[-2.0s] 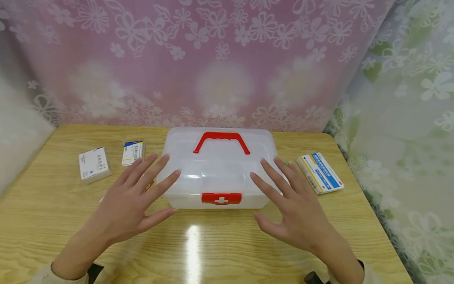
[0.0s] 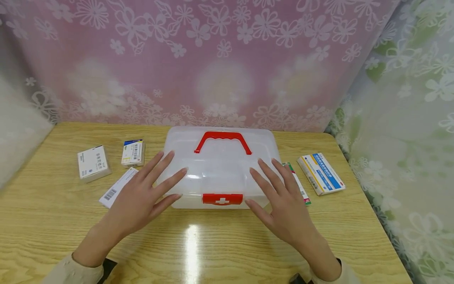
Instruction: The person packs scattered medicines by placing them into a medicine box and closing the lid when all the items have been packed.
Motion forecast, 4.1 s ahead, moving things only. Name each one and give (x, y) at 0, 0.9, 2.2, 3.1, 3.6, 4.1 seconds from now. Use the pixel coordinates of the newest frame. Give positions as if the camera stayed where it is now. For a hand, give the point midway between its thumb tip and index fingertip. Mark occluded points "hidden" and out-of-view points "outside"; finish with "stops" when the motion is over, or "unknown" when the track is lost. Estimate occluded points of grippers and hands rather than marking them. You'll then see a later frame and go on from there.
left hand: (188, 183) (184, 180) (180, 169) (170, 152) (168, 140) (167, 126)
right hand: (254, 186) (268, 178) (273, 168) (286, 161) (295, 139) (296, 117)

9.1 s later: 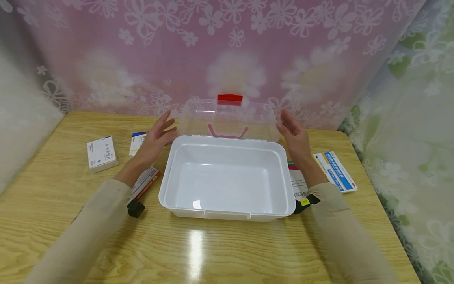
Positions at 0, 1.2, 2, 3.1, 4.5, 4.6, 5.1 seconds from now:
left hand: (179, 120) (170, 145) (178, 159) (175, 162) stops
right hand: (285, 118) (301, 144) (294, 167) (288, 169) (294, 167) (299, 165) (333, 155)

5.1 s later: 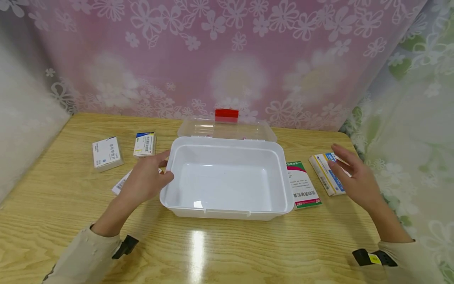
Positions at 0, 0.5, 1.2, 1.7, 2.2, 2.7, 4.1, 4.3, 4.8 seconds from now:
blue, white and yellow medicine carton: (331, 174) (331, 174) (329, 173) (329, 172) (330, 172) (330, 172) (334, 169) (330, 164) (324, 153)
right hand: (334, 156) (341, 161) (329, 170) (328, 170) (329, 171) (329, 172) (334, 165) (331, 162) (324, 154)

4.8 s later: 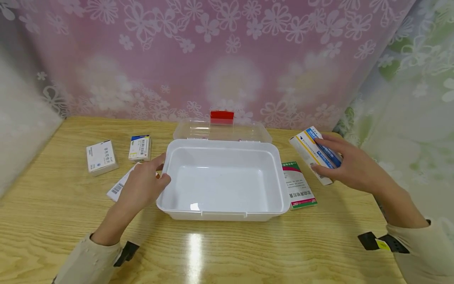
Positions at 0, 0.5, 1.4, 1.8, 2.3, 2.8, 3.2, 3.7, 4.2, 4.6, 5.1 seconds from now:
blue, white and yellow medicine carton: (317, 155) (287, 144) (212, 129) (204, 144) (202, 162) (200, 170) (196, 177) stops
right hand: (318, 154) (287, 149) (216, 137) (204, 145) (203, 167) (200, 176) (196, 183) (201, 184) (202, 185) (202, 184) (208, 168)

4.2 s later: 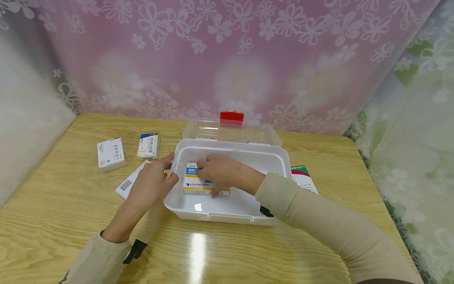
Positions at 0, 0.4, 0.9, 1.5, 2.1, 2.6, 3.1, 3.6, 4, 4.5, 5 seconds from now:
green, white and magenta medicine carton: (304, 181) (304, 181) (304, 181) (304, 181) (304, 181) (304, 181) (320, 192) (321, 190) (327, 179) (335, 156) (295, 130)
right hand: (209, 186) (209, 185) (215, 170) (287, 142) (308, 165) (301, 180) (297, 181) (304, 178) (311, 165) (320, 139) (288, 126)

